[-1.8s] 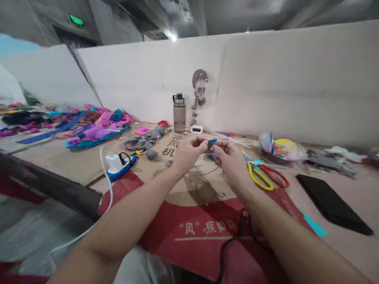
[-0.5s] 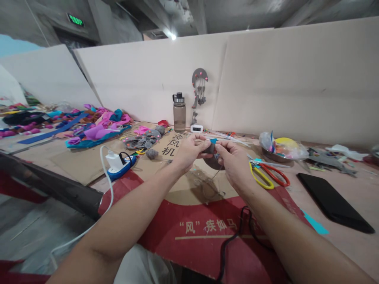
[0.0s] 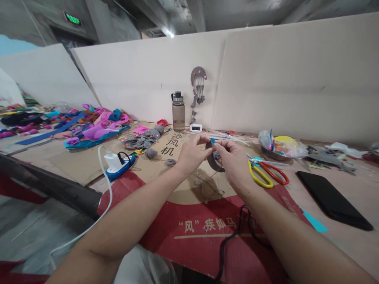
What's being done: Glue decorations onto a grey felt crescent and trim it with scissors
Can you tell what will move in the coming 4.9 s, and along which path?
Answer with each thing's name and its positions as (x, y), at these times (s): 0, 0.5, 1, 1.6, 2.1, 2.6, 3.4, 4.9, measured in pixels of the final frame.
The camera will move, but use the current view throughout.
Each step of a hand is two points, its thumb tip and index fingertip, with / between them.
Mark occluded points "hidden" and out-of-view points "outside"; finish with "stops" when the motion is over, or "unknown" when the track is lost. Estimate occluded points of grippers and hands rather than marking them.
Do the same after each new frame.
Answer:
grey crescent with blue tip: (214, 159) (206, 150) (200, 146) (191, 135) (184, 128) (195, 131) (202, 144) (191, 146)
blue hot glue gun: (223, 159) (223, 159) (223, 159) (223, 159) (223, 159) (223, 159) hidden (215, 138)
grey yarn strand: (207, 181) (205, 180) (203, 176) (187, 163) (174, 178) (188, 166) (197, 180) (190, 180)
left hand: (215, 150)/(210, 143) (210, 146)/(205, 141) (204, 137)/(201, 135) (186, 125)/(185, 125) (174, 120)/(172, 121) (196, 132)/(194, 131) (206, 138)/(203, 137) (194, 138)/(191, 141)
right hand: (214, 144)/(213, 146) (211, 145)/(205, 143) (206, 149)/(203, 146) (185, 172)/(181, 175) (174, 189)/(172, 201) (198, 155)/(202, 147) (208, 148)/(207, 155) (212, 149)/(214, 136)

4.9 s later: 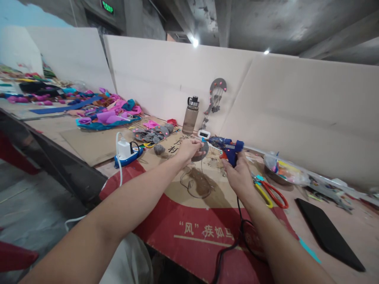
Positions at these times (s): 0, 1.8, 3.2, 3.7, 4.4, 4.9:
grey crescent with blue tip: (201, 151) (186, 130) (203, 139) (216, 149) (215, 153) (215, 154)
blue hot glue gun: (230, 148) hidden (231, 160) (231, 162) (230, 168) (230, 168)
grey yarn strand: (194, 183) (200, 176) (199, 177) (202, 180) (197, 185) (198, 184)
left hand: (205, 144)/(203, 146) (201, 137)/(205, 134) (204, 136)/(203, 136) (217, 150)/(220, 149) (218, 150)/(218, 149) (218, 150)/(217, 151)

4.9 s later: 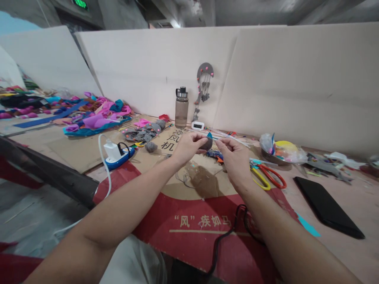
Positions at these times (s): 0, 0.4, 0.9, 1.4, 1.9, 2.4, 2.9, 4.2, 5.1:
grey crescent with blue tip: (206, 144) (207, 144) (210, 144) (213, 144) (211, 150) (216, 151) (215, 147) (208, 142) (211, 144)
grey yarn strand: (191, 177) (191, 176) (198, 176) (200, 177) (200, 179) (200, 180) (203, 179) (200, 177) (200, 176)
left hand: (209, 139)/(208, 141) (210, 138)/(209, 141) (214, 138)/(209, 138) (217, 139)/(208, 140) (220, 145)/(211, 141) (223, 145)/(216, 146) (221, 143)/(214, 141) (212, 135)/(206, 138) (214, 137)/(210, 140)

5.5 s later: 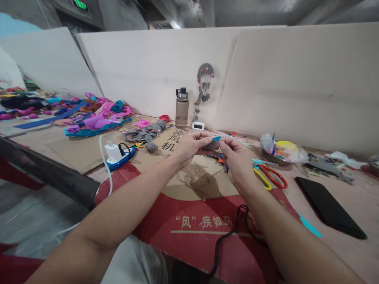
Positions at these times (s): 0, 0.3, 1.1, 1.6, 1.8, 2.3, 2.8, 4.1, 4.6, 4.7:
grey crescent with blue tip: (211, 145) (210, 145) (213, 155) (217, 159) (216, 157) (205, 151) (204, 138) stops
grey yarn strand: (200, 175) (201, 175) (200, 178) (196, 177) (195, 177) (193, 177) (198, 164) (199, 170) stops
left hand: (215, 137)/(210, 140) (216, 137)/(210, 139) (218, 139)/(209, 141) (220, 148)/(220, 146) (222, 146)/(218, 145) (219, 142)/(210, 134) (209, 137)/(207, 136) (207, 138)/(207, 139) (207, 137)/(210, 136) (206, 138)/(210, 136)
right hand: (219, 141)/(219, 145) (216, 141)/(218, 146) (214, 141)/(217, 140) (220, 140)/(222, 143) (220, 140)/(222, 141) (221, 139)/(221, 144) (220, 140)/(219, 142) (218, 143)/(214, 142) stops

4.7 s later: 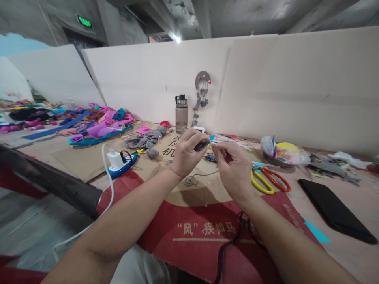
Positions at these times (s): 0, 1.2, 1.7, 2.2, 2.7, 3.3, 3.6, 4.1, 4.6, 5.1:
grey crescent with blue tip: (201, 145) (206, 156) (206, 156) (207, 157) (205, 168) (206, 157) (203, 156) (202, 158) stops
grey yarn strand: (198, 175) (201, 178) (202, 177) (203, 178) (196, 183) (203, 183) stops
left hand: (205, 143)/(209, 142) (215, 143)/(209, 140) (216, 141)/(209, 141) (213, 143)/(211, 144) (219, 147)/(210, 142) (214, 141)/(208, 140) (214, 140)/(210, 141) (216, 143)/(215, 145) (218, 144)/(216, 147) (216, 144)/(211, 148)
right hand: (215, 149)/(210, 147) (217, 147)/(214, 150) (220, 143)/(217, 148) (220, 144)/(220, 144) (218, 145)/(218, 146) (215, 145)/(219, 147) (218, 144)/(217, 148) (221, 142)/(221, 146) (220, 142)/(219, 145) (218, 143)/(220, 149)

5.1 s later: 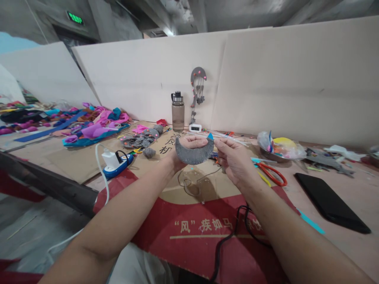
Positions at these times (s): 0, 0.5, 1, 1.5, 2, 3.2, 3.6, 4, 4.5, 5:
grey crescent with blue tip: (195, 155) (195, 156) (213, 148) (209, 149) (207, 155) (207, 160) (206, 158) (207, 153) (205, 142) (204, 142)
left hand: (211, 140)/(207, 145) (212, 142)/(209, 145) (211, 142)/(204, 137) (213, 152)/(210, 145) (211, 146)/(211, 146) (214, 145)/(212, 146) (211, 143)/(207, 146) (208, 142)/(207, 141) (208, 143)/(209, 142) (208, 143)/(206, 143)
right hand: (213, 140)/(216, 146) (213, 138)/(216, 147) (222, 139)/(225, 146) (216, 141)/(214, 146) (214, 142)/(212, 146) (215, 142)/(217, 145) (211, 145)/(211, 149) (213, 143)/(214, 146) (215, 143)/(216, 146) (211, 145)/(208, 144)

